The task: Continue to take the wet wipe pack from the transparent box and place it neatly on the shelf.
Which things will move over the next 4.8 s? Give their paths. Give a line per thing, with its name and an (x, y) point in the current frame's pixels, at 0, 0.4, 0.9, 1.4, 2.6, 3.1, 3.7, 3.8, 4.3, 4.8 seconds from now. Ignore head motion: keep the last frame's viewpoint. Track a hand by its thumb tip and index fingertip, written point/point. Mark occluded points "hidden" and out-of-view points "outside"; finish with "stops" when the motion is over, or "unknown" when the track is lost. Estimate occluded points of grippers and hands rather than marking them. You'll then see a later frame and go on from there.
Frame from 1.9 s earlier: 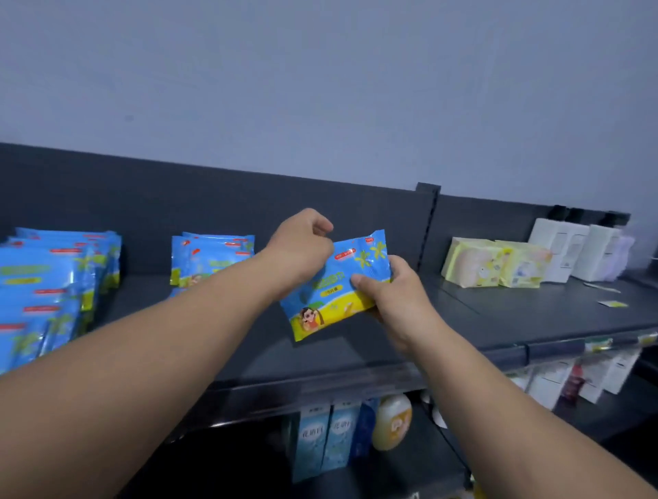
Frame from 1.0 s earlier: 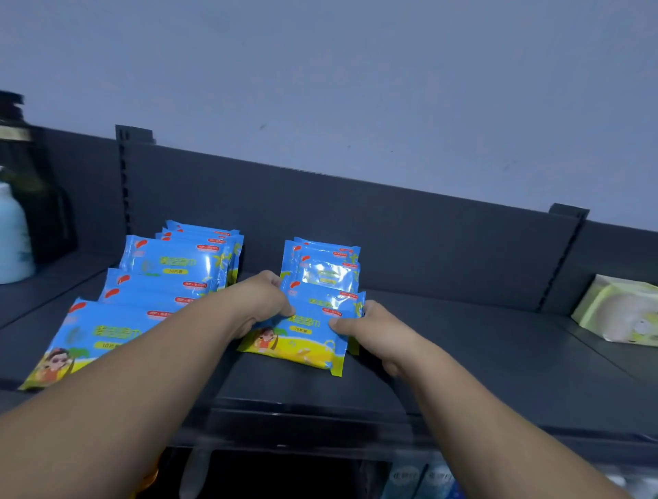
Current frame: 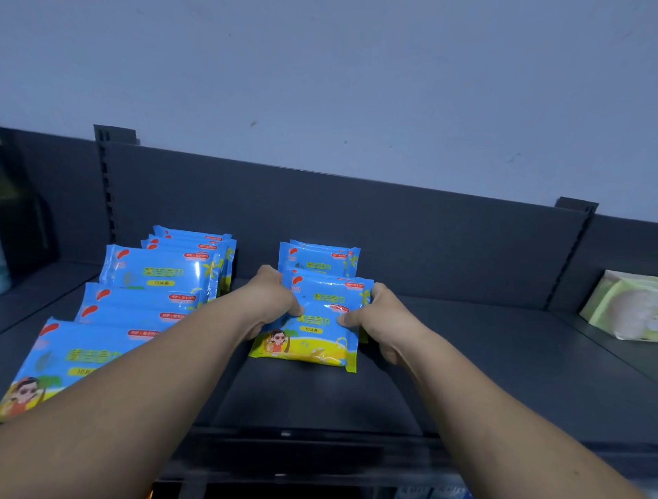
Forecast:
blue and yellow wet wipe pack: (308, 333) (310, 329) (309, 331) (316, 307) (316, 298) (325, 293) (325, 294) (325, 294) (350, 307) (350, 307)
bunch of blue wet wipe packs: (321, 270) (322, 266) (323, 271) (327, 256) stops
left hand: (302, 314)/(286, 285) (300, 313)/(283, 273) (297, 317)/(294, 279) (309, 289)/(281, 225) (284, 285)/(280, 262) (289, 274)/(290, 246) (307, 296)/(275, 247) (313, 292)/(277, 244) (358, 316)/(348, 244) (586, 442)/(575, 329)
right hand: (334, 323)/(346, 296) (331, 323)/(337, 295) (333, 327)/(335, 293) (342, 296)/(353, 270) (360, 271)/(349, 281) (340, 310)/(348, 286) (336, 311)/(352, 287) (336, 308)/(358, 283) (398, 319)/(424, 275) (640, 447)/outside

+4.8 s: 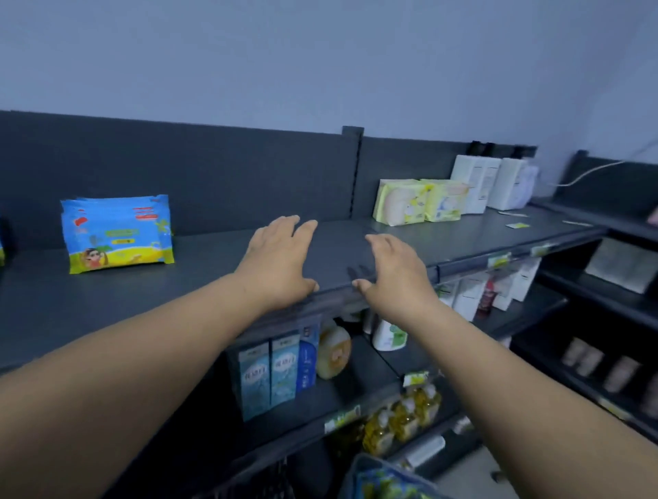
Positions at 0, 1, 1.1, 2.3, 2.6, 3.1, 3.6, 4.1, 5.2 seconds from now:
blue and yellow wet wipe pack: hidden hidden hidden outside outside (479, 430) (387, 279) (179, 221) (120, 220)
blue and yellow wet wipe pack: hidden hidden hidden outside outside (511, 421) (471, 290) (270, 230) (119, 249)
left hand: (322, 284)/(312, 214) outside/(446, 436) outside/(439, 454) outside outside (466, 417)/(467, 404) (361, 275)/(352, 225) (138, 208)/(168, 198) (76, 220)/(91, 213)
right hand: (351, 276)/(369, 232) outside/(513, 490) outside outside outside (524, 419)/(531, 398) (489, 277)/(490, 267) (292, 218)/(291, 209) (143, 250)/(158, 232)

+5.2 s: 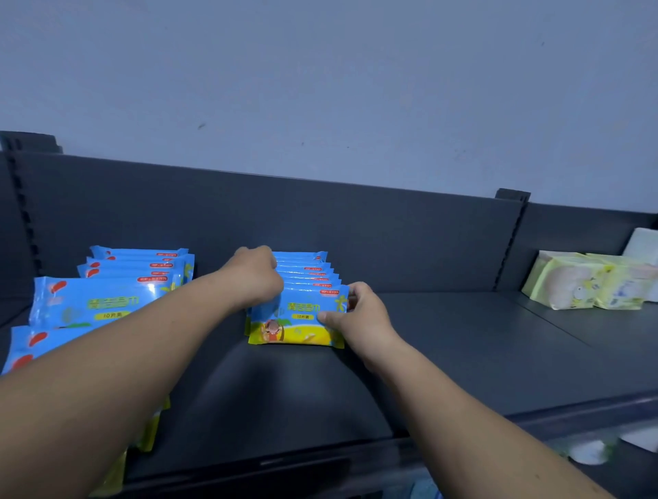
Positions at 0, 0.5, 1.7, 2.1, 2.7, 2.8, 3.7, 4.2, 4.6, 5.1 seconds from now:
blue and yellow wet wipe pack: (303, 285) (327, 286) hidden hidden hidden hidden hidden hidden hidden hidden
blue and yellow wet wipe pack: (299, 316) (309, 325) stops
blue and yellow wet wipe pack: hidden hidden outside outside outside outside outside outside (612, 404) (435, 331)
blue and yellow wet wipe pack: hidden hidden outside outside outside outside outside outside outside (471, 315)
left hand: (263, 279)/(273, 272) (335, 309)/(321, 250) outside outside outside outside outside outside (527, 356)/(521, 282) (405, 343)/(404, 309)
right hand: (316, 318)/(332, 300) (361, 318)/(379, 287) outside outside outside outside outside outside outside (441, 305)/(410, 299)

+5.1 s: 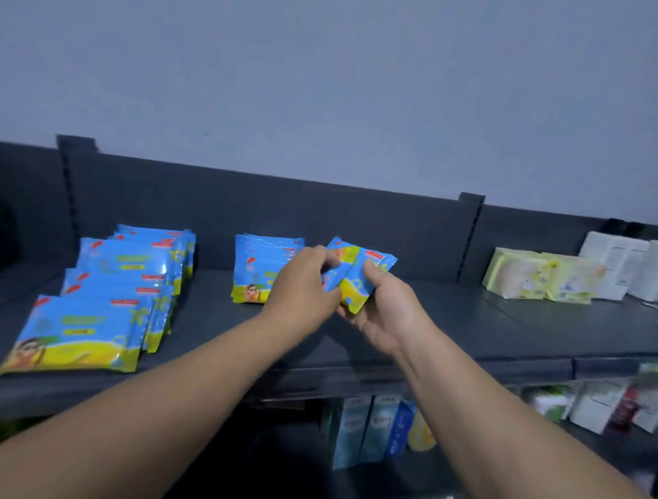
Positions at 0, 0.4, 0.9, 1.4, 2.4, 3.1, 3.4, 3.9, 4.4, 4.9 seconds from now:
blue and yellow wet wipe pack: (344, 274) (282, 275) (256, 289) (272, 293) (272, 325) stops
blue and yellow wet wipe pack: (370, 264) (319, 260) (288, 263) (276, 261) (296, 292) stops
left hand: (335, 290)/(336, 267) (268, 277)/(267, 249) (247, 296)/(238, 275) (271, 296)/(244, 269) (430, 368)/(420, 297) outside outside outside outside outside
right hand: (363, 265)/(344, 262) (299, 276)/(298, 270) (279, 296)/(281, 276) (282, 306)/(302, 276) (454, 367)/(470, 325) outside outside outside outside outside

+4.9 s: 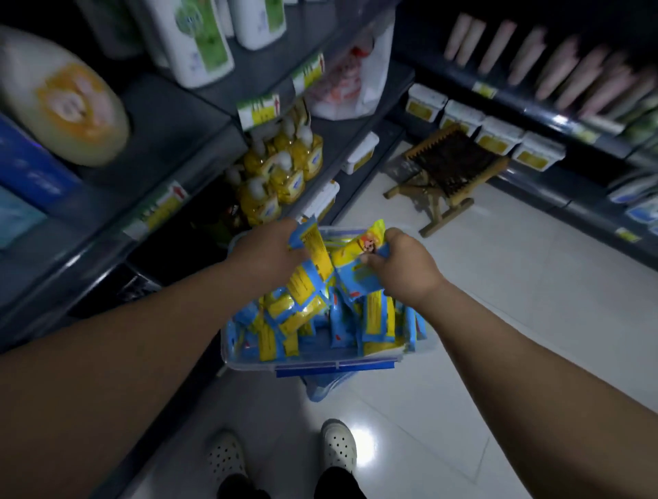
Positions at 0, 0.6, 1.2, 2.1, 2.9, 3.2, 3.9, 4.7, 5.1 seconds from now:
blue and yellow wet wipe pack: (311, 263) outside hidden hidden hidden hidden hidden hidden hidden
blue and yellow wet wipe pack: (359, 261) outside hidden hidden hidden hidden hidden hidden hidden
left hand: (310, 248)/(302, 237) outside unknown
right hand: (362, 253)/(383, 254) outside unknown

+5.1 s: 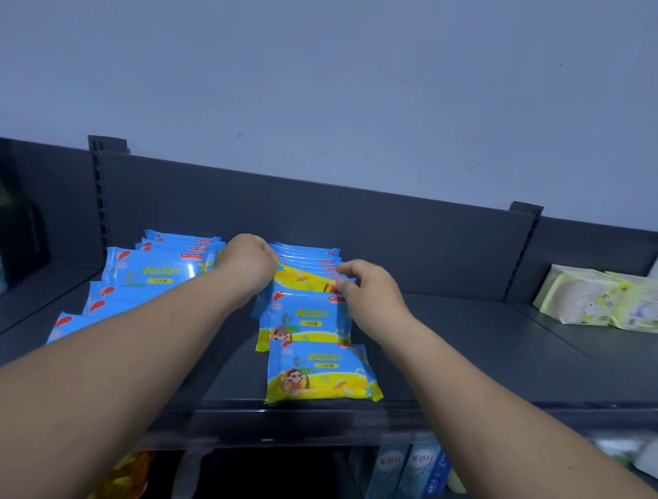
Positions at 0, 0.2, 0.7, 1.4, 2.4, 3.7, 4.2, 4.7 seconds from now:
blue and yellow wet wipe pack: (304, 281) (295, 277) (300, 267) (320, 284) hidden hidden hidden hidden
left hand: (267, 259)/(278, 263) (281, 247)/(286, 258) (289, 254)/(281, 268) (313, 278)/(311, 255) (620, 498)/(600, 404) outside outside outside
right hand: (340, 276)/(333, 269) (311, 264)/(308, 246) (321, 258)/(328, 258) (377, 278)/(374, 266) outside/(655, 459) outside outside outside

